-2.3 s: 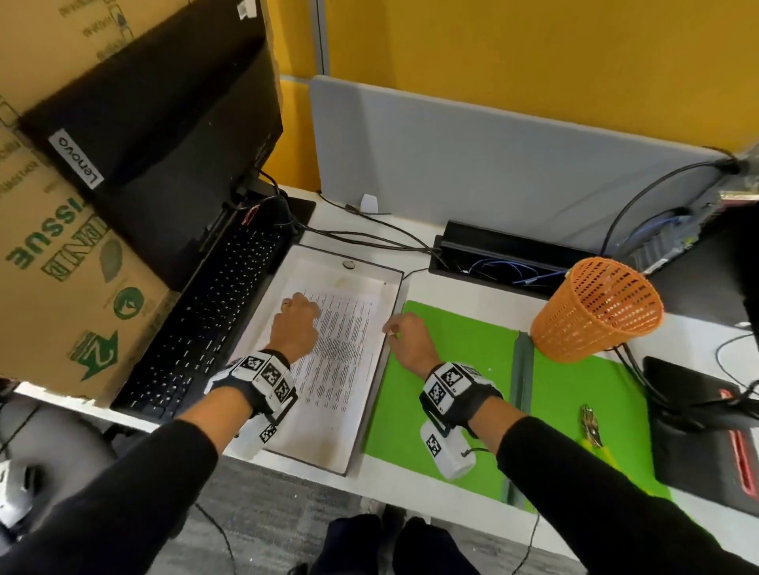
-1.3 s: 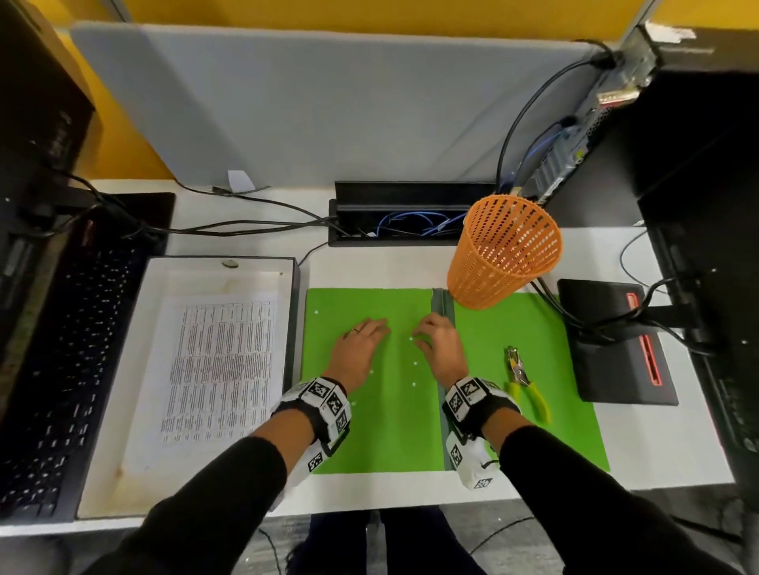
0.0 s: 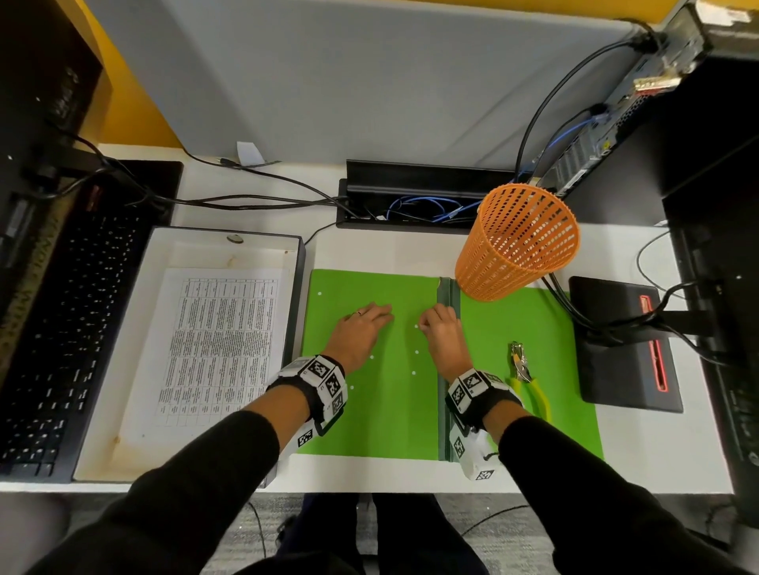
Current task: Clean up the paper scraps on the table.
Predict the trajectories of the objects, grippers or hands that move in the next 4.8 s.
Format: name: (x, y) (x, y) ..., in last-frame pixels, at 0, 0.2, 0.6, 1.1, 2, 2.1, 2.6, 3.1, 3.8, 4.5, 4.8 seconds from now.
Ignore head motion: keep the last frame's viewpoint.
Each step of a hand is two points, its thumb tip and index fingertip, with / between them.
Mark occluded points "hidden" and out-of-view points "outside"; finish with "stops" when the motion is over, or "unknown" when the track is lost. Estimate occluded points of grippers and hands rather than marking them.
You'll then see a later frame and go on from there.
left hand: (368, 335)/(393, 312) (380, 346)/(392, 313) (388, 363)/(392, 314) (388, 363)/(392, 314) (387, 363)/(394, 316) (389, 365)/(394, 317) (392, 367)/(391, 318) (402, 376)/(397, 319) (402, 392)/(401, 330) stops
right hand: (428, 335)/(422, 329) (422, 332)/(420, 325) (420, 333)/(419, 333) (434, 336)/(421, 331) (506, 206)/(502, 207) (515, 210)/(511, 209) (539, 216)/(529, 213) (447, 265)/(445, 268) (419, 358)/(418, 354) (425, 361)/(420, 361) (431, 357)/(419, 350)

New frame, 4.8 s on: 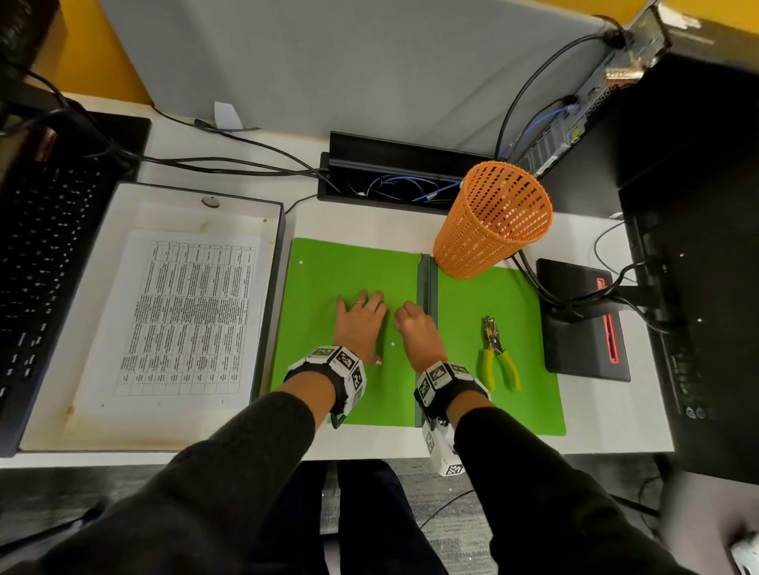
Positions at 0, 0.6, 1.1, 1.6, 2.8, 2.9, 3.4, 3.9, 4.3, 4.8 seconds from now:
left hand: (381, 363)/(383, 302) (381, 363)/(381, 302) (382, 363)/(382, 302) (381, 362)/(382, 302) (372, 339)/(381, 299) (371, 341)/(381, 298) (371, 341)/(382, 299) (372, 351)/(382, 301) (386, 372)/(387, 304) (385, 379)/(387, 309)
right hand: (409, 330)/(397, 323) (402, 327)/(399, 325) (399, 326)/(398, 330) (406, 326)/(401, 327) (508, 204)/(509, 204) (505, 208)/(512, 207) (517, 203)/(515, 200) (517, 201)/(521, 196) (412, 318)/(408, 312) (391, 350)/(392, 346)

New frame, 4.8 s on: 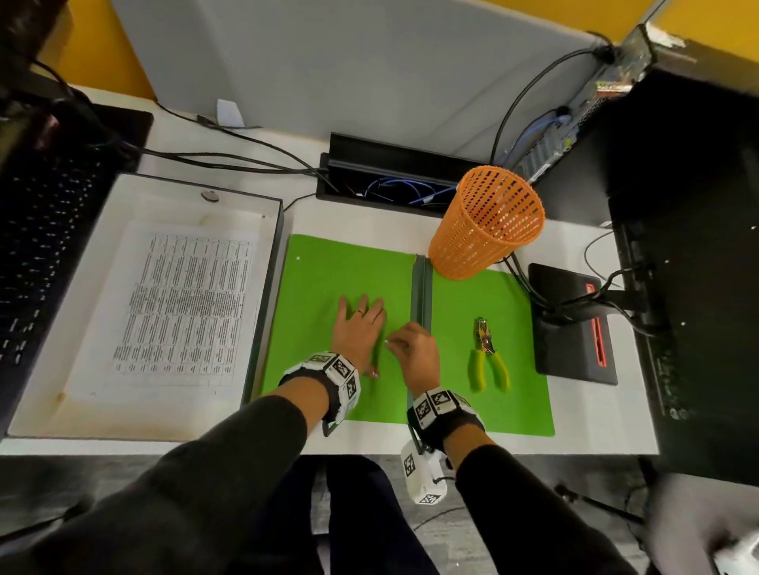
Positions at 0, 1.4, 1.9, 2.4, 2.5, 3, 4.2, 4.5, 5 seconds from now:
left hand: (379, 375)/(382, 306) (379, 373)/(384, 303) (378, 369)/(386, 302) (378, 372)/(387, 303) (378, 366)/(388, 302) (401, 378)/(409, 300) stops
right hand: (386, 347)/(386, 343) (405, 319)/(402, 322) (507, 195)/(507, 187) (506, 195)/(503, 197) (499, 191)/(502, 195) (443, 358)/(438, 348) (436, 352)/(431, 354) (442, 353)/(436, 356) (432, 354)/(430, 357)

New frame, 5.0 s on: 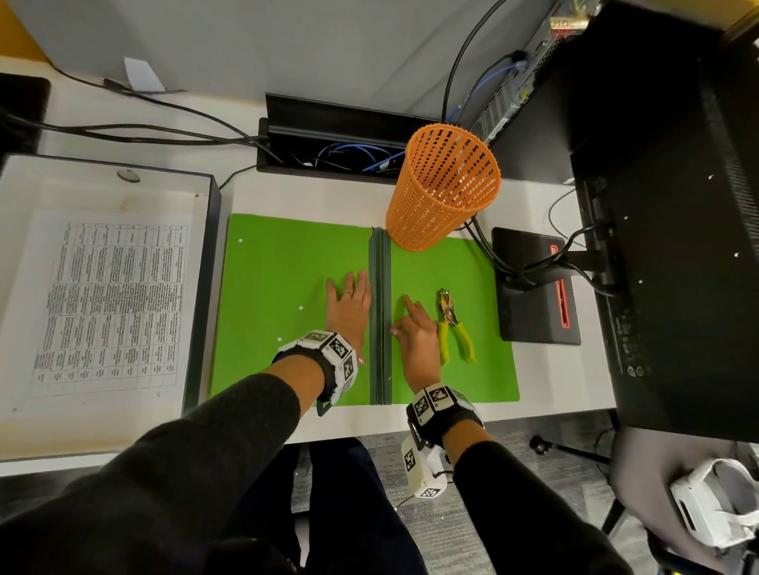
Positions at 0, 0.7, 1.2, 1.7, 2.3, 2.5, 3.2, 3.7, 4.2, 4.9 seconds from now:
left hand: (360, 357)/(365, 279) (362, 359)/(364, 278) (355, 339)/(367, 277) (354, 338)/(364, 278) (355, 339)/(365, 278) (354, 339)/(365, 278) (285, 374)/(260, 280) (284, 384)/(258, 285) (284, 384)/(259, 284) (284, 353)/(266, 278)
right hand: (393, 331)/(391, 334) (420, 341)/(408, 318) (481, 163)/(469, 158) (468, 169)/(469, 176) (462, 186)/(467, 176) (464, 168)/(464, 177) (316, 307)/(310, 297) (301, 312)/(298, 306) (303, 311)/(301, 309) (318, 285)/(309, 283)

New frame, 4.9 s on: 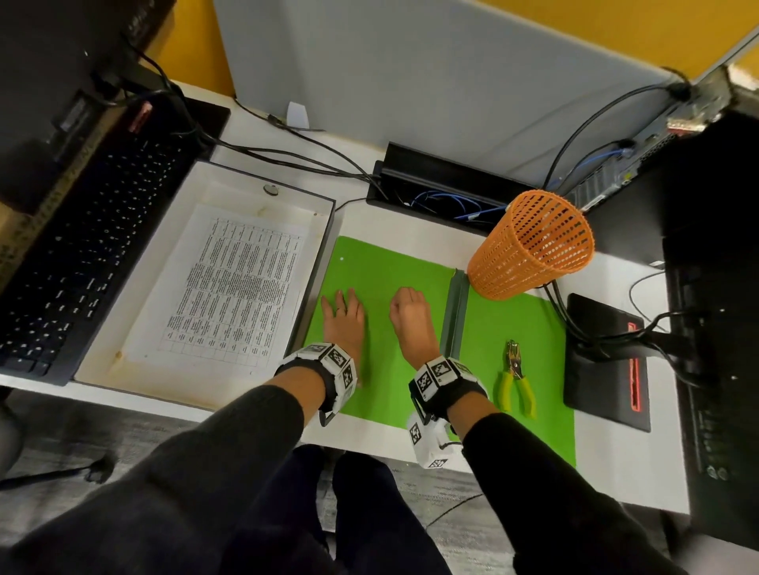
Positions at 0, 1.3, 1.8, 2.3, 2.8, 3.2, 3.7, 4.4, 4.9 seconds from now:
left hand: (358, 366)/(357, 296) (385, 362)/(393, 303) (364, 383)/(358, 291) (339, 389)/(345, 298) (338, 390)/(346, 298) (338, 389)/(347, 298) (347, 353)/(352, 296) (343, 349)/(354, 296) (341, 382)/(352, 299)
right hand: (401, 312)/(393, 308) (557, 236)/(553, 237) (419, 274)/(420, 281) (355, 357)/(354, 349) (355, 355)/(355, 356) (362, 365)/(356, 352) (421, 306)/(398, 284) (565, 217)/(568, 205) (532, 181)/(534, 191)

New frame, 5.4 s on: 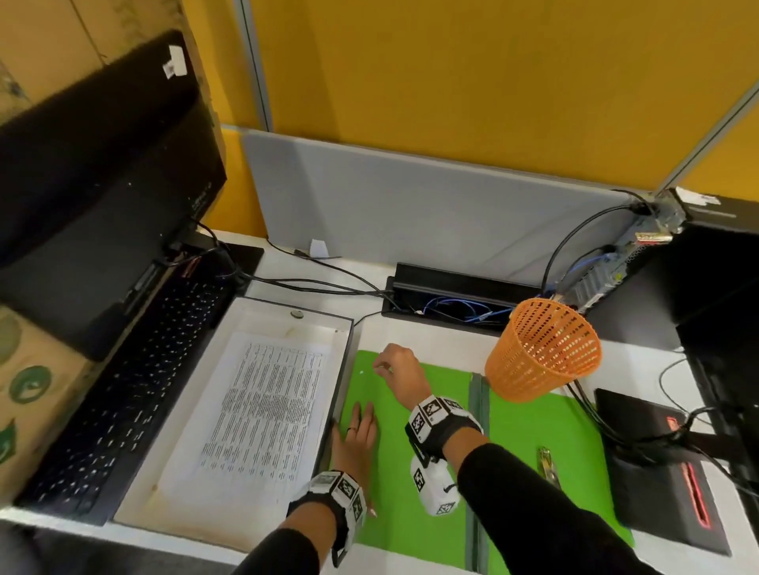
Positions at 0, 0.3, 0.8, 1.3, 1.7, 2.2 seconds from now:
left hand: (370, 491)/(372, 412) (367, 471)/(371, 414) (368, 478)/(375, 415) (367, 477)/(375, 415) (368, 478)/(375, 413) (396, 457)/(416, 400)
right hand: (378, 366)/(375, 367) (370, 384)/(361, 371) (365, 373)/(363, 375) (374, 389)/(366, 368) (393, 372)/(380, 356) (465, 319)/(461, 319)

